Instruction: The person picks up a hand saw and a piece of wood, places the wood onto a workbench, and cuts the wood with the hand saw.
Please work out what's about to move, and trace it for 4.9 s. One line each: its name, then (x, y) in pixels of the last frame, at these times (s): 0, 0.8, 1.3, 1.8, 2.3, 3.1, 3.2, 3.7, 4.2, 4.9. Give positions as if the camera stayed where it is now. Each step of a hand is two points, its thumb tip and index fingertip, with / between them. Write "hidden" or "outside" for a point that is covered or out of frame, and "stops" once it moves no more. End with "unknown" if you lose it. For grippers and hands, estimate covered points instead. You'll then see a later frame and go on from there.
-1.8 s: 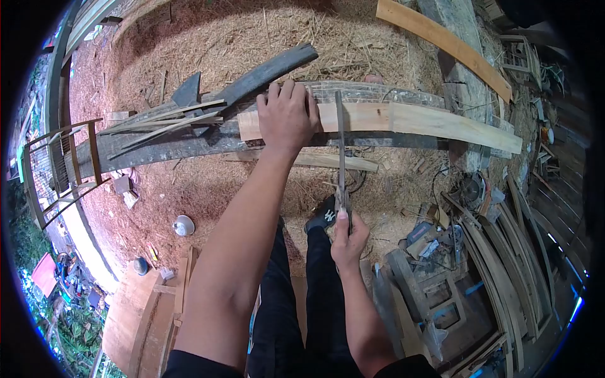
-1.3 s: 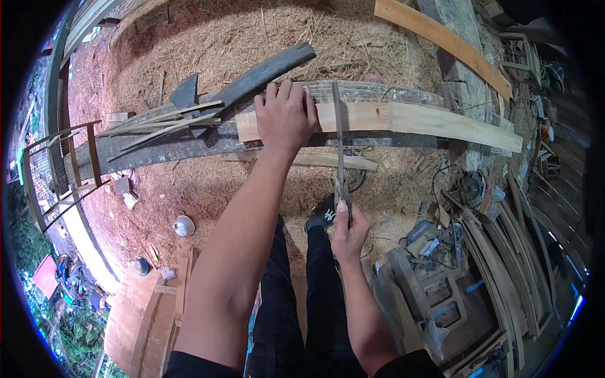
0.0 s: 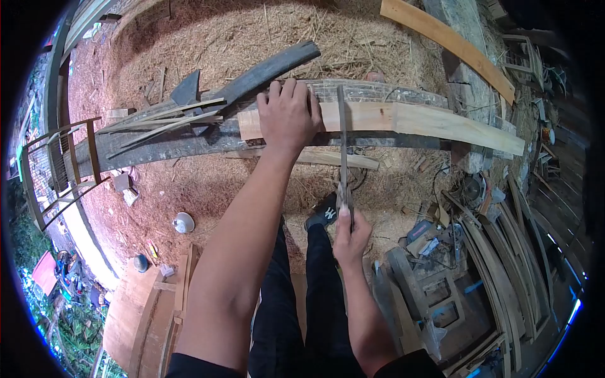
right hand: (343, 206)/(338, 216) (344, 205)/(340, 219) (346, 210)/(341, 225) (351, 209)/(346, 227) (350, 211)/(346, 231) (346, 208)/(343, 223) stops

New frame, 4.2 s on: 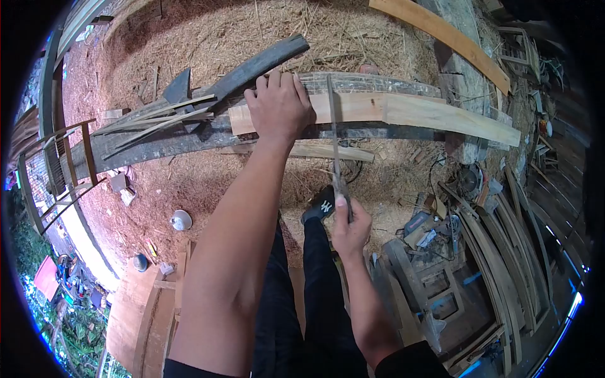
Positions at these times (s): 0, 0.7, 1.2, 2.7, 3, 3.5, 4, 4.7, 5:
hand saw: (337, 159) (339, 160) (337, 148) (336, 153) (337, 153) (337, 160) (336, 146) (337, 152) (337, 147)
right hand: (339, 200)/(337, 212) (343, 197)/(339, 216) (339, 191)/(336, 206) (335, 191)/(334, 207) (336, 192)/(334, 207) (336, 196)/(332, 206) (335, 186)/(332, 200) (336, 194)/(332, 207) (336, 192)/(331, 200)

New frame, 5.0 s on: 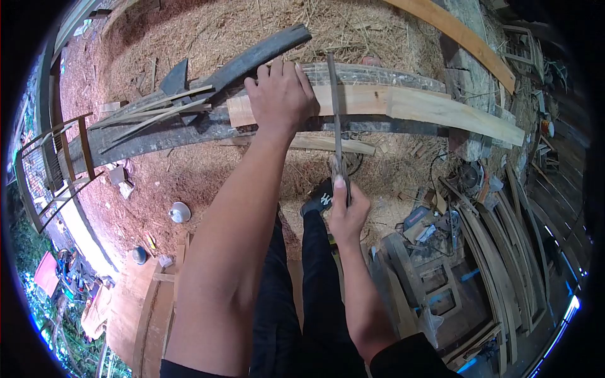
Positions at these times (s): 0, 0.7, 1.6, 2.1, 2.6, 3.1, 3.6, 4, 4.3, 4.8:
hand saw: (338, 140) (353, 131) (356, 157) (363, 172) (344, 162) (337, 161) (338, 160) (338, 159) (337, 162) (338, 147)
right hand: (337, 186)/(332, 195) (349, 178)/(343, 196) (350, 205)/(342, 220) (349, 226)/(341, 228) (337, 216)/(336, 217) (334, 211)/(336, 219) (339, 206)/(335, 217) (337, 205)/(333, 214) (338, 203)/(335, 215) (338, 197)/(333, 204)

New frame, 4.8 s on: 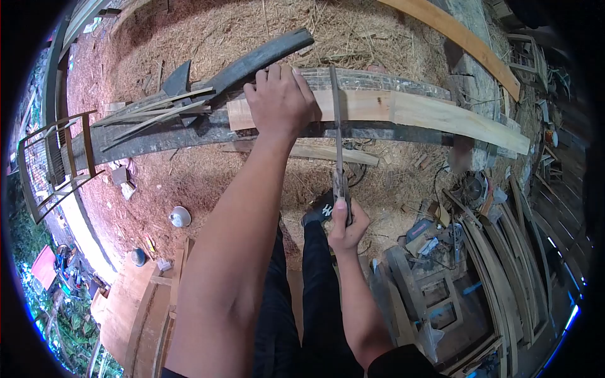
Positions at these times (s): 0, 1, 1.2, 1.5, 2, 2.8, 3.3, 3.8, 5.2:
hand saw: (339, 154) (339, 156) (337, 162) (338, 158) (339, 158) (339, 167) (347, 174) (344, 161) (343, 165)
right hand: (337, 206)/(332, 213) (336, 204)/(330, 210) (335, 208)/(330, 217) (335, 202)/(330, 208) (335, 202)/(330, 206) (334, 212)/(329, 219) (347, 225)/(341, 239) (353, 212)/(342, 224) (347, 215)/(343, 229)

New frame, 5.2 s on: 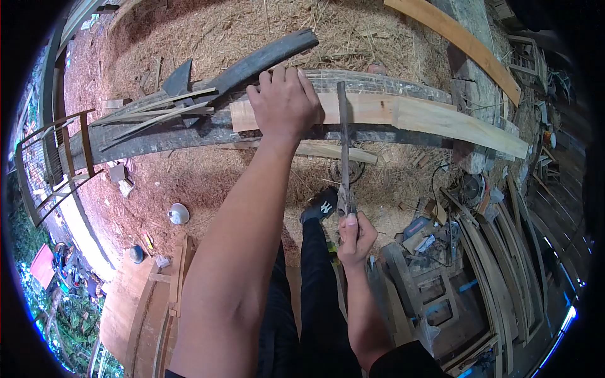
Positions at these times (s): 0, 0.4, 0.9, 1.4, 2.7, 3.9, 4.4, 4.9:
hand saw: (345, 167) (340, 173) (343, 174) (342, 162) (341, 167) (341, 142) (341, 172) (341, 151)
right hand: (349, 216)/(344, 230) (343, 218)/(340, 232) (344, 215)/(340, 228) (343, 209)/(338, 220) (341, 208)/(336, 219) (343, 193)/(338, 205) (343, 211)/(336, 220) (343, 201)/(338, 211)

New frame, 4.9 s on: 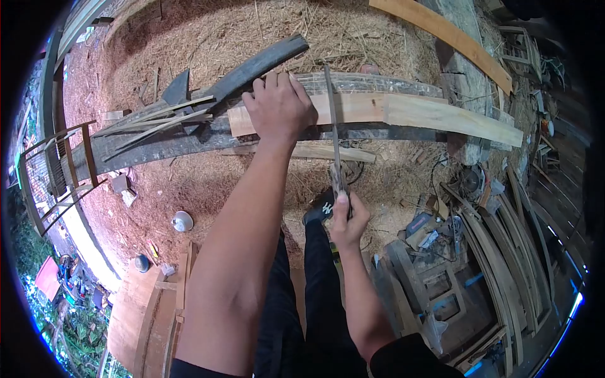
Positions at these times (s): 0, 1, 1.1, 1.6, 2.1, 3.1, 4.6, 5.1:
hand saw: (337, 150) (338, 159) (339, 171) (337, 153) (346, 170) (337, 171) (338, 155) (339, 155)
right hand: (341, 198)/(337, 209) (340, 204)/(334, 211) (341, 210)/(336, 220) (340, 199)/(334, 205) (349, 216)/(346, 230) (344, 211)/(335, 230) (347, 196)/(339, 217) (347, 199)/(340, 222)

